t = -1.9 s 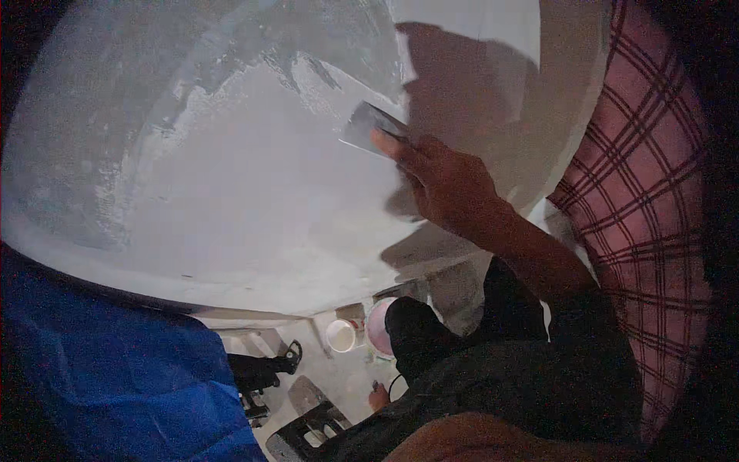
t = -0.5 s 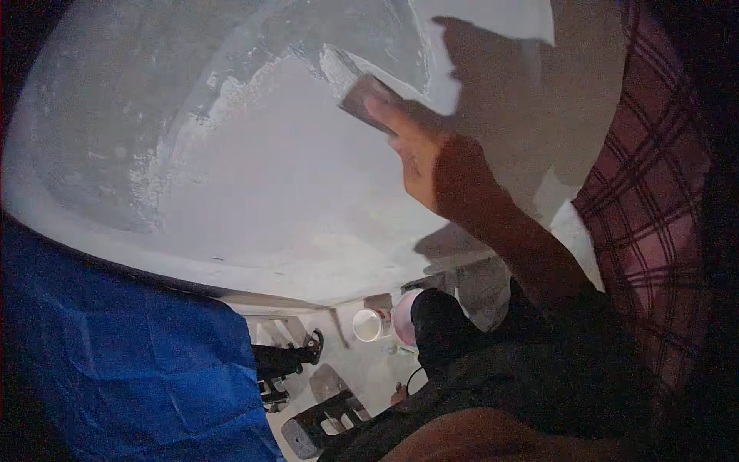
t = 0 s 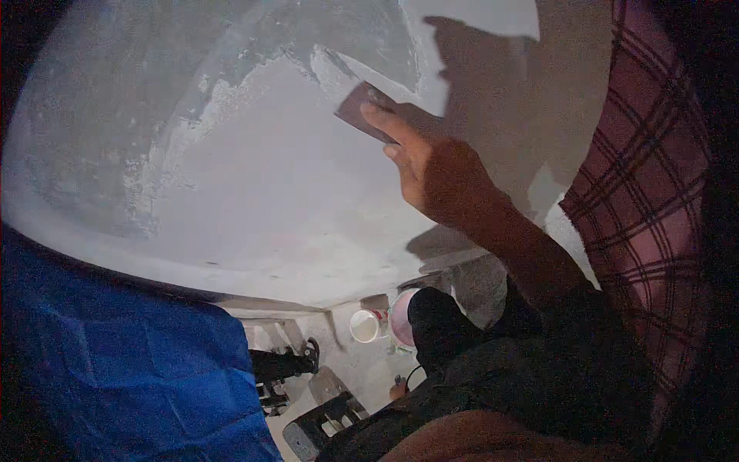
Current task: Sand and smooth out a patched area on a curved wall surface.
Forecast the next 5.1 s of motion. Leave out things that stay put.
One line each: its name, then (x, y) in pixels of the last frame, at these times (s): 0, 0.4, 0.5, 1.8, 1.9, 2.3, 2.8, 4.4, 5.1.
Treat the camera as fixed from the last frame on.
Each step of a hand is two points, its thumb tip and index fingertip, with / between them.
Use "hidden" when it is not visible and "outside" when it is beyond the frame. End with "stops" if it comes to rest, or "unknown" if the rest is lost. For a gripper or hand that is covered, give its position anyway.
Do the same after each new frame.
metal putty knife: (372, 115) (410, 125) (434, 120) (444, 167) (447, 159) (442, 153) (439, 162) hidden hidden
folded maroon sandpaper: (400, 382) (388, 373) (374, 363) (366, 204) (370, 203) (395, 218) (421, 212) (456, 82) (416, 63)
left hand: (408, 378)/(404, 369) (396, 369)/(397, 369) (386, 351)/(385, 348) (389, 202)/(374, 191) (391, 201)/(376, 190) (363, 199)/(388, 181) (398, 200)/(419, 175) (225, 124)/(212, 106) (173, 79)/(144, 72)
right hand: (395, 156)/(372, 114) (404, 183)/(390, 135) (434, 168)/(409, 130) (459, 208)/(397, 185) (463, 180)/(413, 166) (438, 187)/(438, 160) (436, 208)/(427, 158) (430, 102)/(441, 73) (418, 76)/(411, 51)

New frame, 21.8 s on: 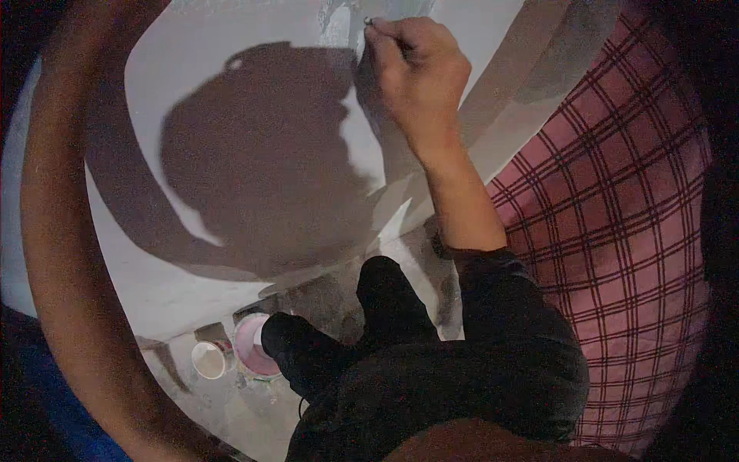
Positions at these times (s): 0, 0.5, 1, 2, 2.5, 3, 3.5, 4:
folded maroon sandpaper: (395, 42) (393, 119) (409, 198) (389, 198) (393, 181) (406, 170) (414, 170) (420, 167)
right hand: (378, 41)/(377, 30) (379, 119)/(376, 105) (432, 175)/(414, 158) (405, 176)/(390, 143) (396, 166)/(378, 145) (410, 145)/(413, 114) (435, 131)/(408, 102) (442, 142)/(405, 103)

